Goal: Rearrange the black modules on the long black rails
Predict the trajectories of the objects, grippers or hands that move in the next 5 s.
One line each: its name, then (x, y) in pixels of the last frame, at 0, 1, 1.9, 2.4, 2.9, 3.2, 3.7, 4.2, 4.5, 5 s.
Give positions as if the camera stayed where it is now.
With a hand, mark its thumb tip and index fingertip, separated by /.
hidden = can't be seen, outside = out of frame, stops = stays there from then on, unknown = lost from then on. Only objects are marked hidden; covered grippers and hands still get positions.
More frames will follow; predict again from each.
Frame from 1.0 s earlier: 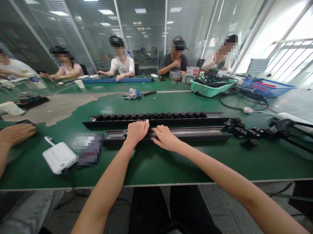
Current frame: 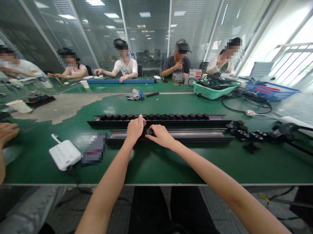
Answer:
black socket module: (150, 132) (163, 132) (167, 132) (168, 132) (172, 132) (174, 131) stops
right hand: (147, 136)/(150, 132) (159, 135)/(162, 132) (164, 135)/(166, 132) (165, 134)/(167, 132) (169, 134)/(171, 132) (172, 135)/(173, 132) stops

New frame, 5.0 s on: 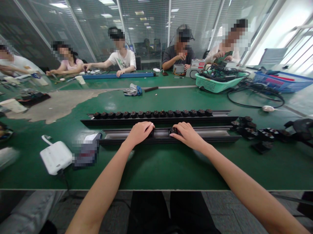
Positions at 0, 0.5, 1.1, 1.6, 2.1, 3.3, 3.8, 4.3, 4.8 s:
black socket module: (174, 131) (176, 131) (177, 131) (179, 131) (183, 131) (186, 130) stops
right hand: (171, 135)/(172, 131) (173, 134)/(175, 131) (174, 134)/(176, 131) (176, 134)/(178, 131) (179, 133)/(182, 131) (182, 133)/(184, 130) (184, 132)/(186, 130) (180, 131)/(186, 130) (182, 130)/(186, 129)

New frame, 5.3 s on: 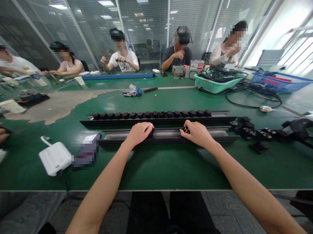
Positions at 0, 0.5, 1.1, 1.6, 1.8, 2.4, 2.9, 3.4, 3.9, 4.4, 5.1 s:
black socket module: (186, 130) (187, 130) (190, 130) (190, 131) (190, 130) (192, 130) (195, 130) (201, 129) (204, 129) (208, 128) (213, 129)
right hand: (181, 130)/(185, 129) (182, 130)/(186, 129) (185, 130)/(189, 128) (184, 131)/(188, 129) (185, 131)/(188, 130) (187, 131)/(190, 130) (189, 131)/(192, 129) (195, 131)/(199, 129) (198, 131)/(202, 129) (203, 131)/(208, 128) (206, 131)/(210, 129)

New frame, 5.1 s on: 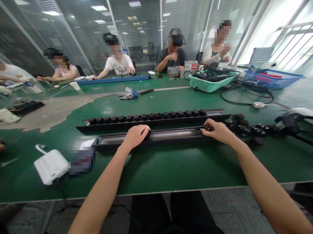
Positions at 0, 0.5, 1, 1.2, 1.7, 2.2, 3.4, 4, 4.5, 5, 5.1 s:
black socket module: (208, 128) (218, 127) (228, 126) (231, 125) (238, 126) (238, 129) hidden hidden hidden hidden hidden
right hand: (201, 130)/(206, 128) (210, 129)/(216, 127) (221, 127)/(225, 126) (225, 127)/(229, 125) (230, 127)/(236, 127) (206, 121)/(205, 123) (143, 140)/(146, 135) (147, 139)/(147, 135) (148, 140)/(151, 137) stops

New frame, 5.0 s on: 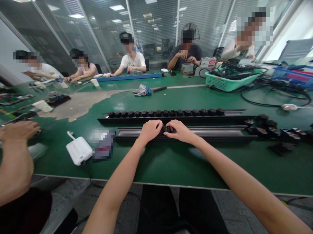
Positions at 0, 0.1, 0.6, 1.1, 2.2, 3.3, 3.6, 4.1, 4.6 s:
black socket module: (167, 129) (167, 130) (168, 129) (170, 129) (173, 129) (174, 129) stops
right hand: (165, 134)/(167, 131) (165, 134)/(167, 131) (166, 134)/(167, 130) (168, 134)/(170, 131) (169, 133)/(173, 130) (171, 133)/(174, 129) stops

